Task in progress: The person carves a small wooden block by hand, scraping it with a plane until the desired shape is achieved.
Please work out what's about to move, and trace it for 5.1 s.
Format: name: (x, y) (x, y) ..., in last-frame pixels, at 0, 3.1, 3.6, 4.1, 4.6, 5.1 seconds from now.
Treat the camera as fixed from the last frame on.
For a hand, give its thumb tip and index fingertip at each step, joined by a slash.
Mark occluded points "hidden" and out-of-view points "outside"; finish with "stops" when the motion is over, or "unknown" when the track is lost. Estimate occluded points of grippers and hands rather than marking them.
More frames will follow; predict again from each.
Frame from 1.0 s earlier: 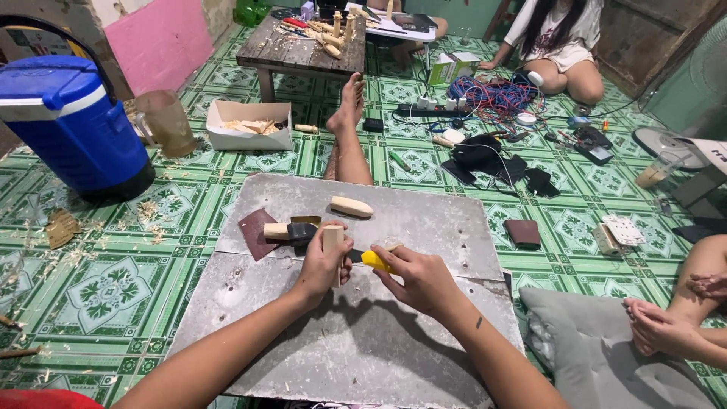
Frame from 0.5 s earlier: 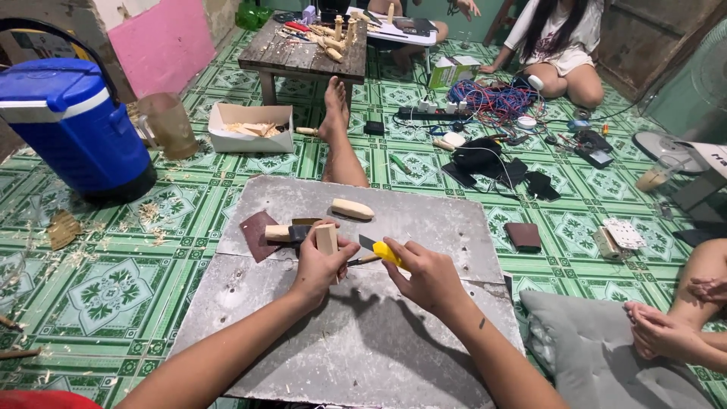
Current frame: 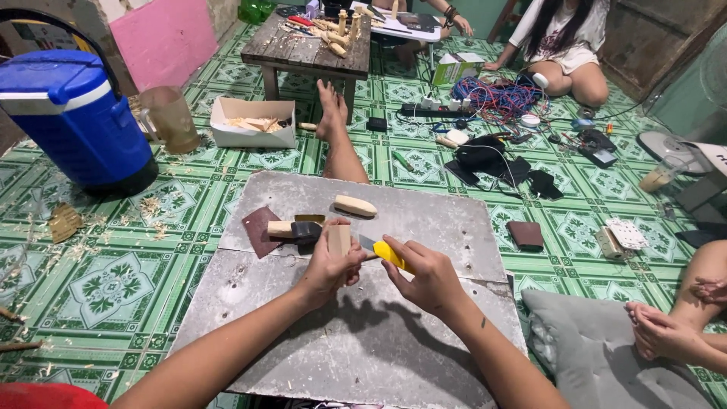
rectangular wooden block: (338, 244) (399, 269) (399, 269) (399, 266) (404, 232) (401, 246)
yellow utility knife: (386, 252) (411, 244) (412, 245) (418, 241) (442, 228) (436, 232)
right hand: (387, 263)/(381, 237) (397, 262)/(398, 238) (398, 262)/(399, 239) (402, 257)/(402, 239) (425, 229)/(420, 231) (411, 240)/(413, 229)

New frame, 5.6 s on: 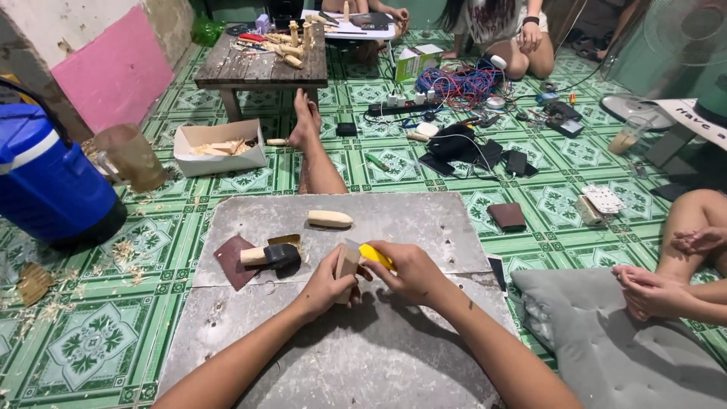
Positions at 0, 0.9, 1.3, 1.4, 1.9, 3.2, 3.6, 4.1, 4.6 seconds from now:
rectangular wooden block: (346, 268) (347, 259) (344, 259) (344, 259) (341, 257) (339, 258) (338, 257) (337, 258) (332, 255)
yellow utility knife: (374, 254) (366, 268) (366, 265) (366, 265) (364, 262) (361, 267) (361, 265) (363, 262) (370, 253)
left hand: (355, 280)/(360, 263) (370, 277)/(362, 255) (365, 268)/(356, 259) (365, 268)/(354, 261) (365, 264)/(351, 260) (361, 272)/(352, 258) (360, 269)/(351, 257) (361, 264)/(348, 262) (354, 254)/(344, 260)
right hand: (369, 263)/(365, 247) (370, 278)/(363, 260) (369, 275)/(360, 256) (370, 274)/(360, 255) (368, 274)/(359, 253) (363, 279)/(352, 251) (363, 277)/(352, 248) (364, 273)/(356, 241) (369, 262)/(367, 233)

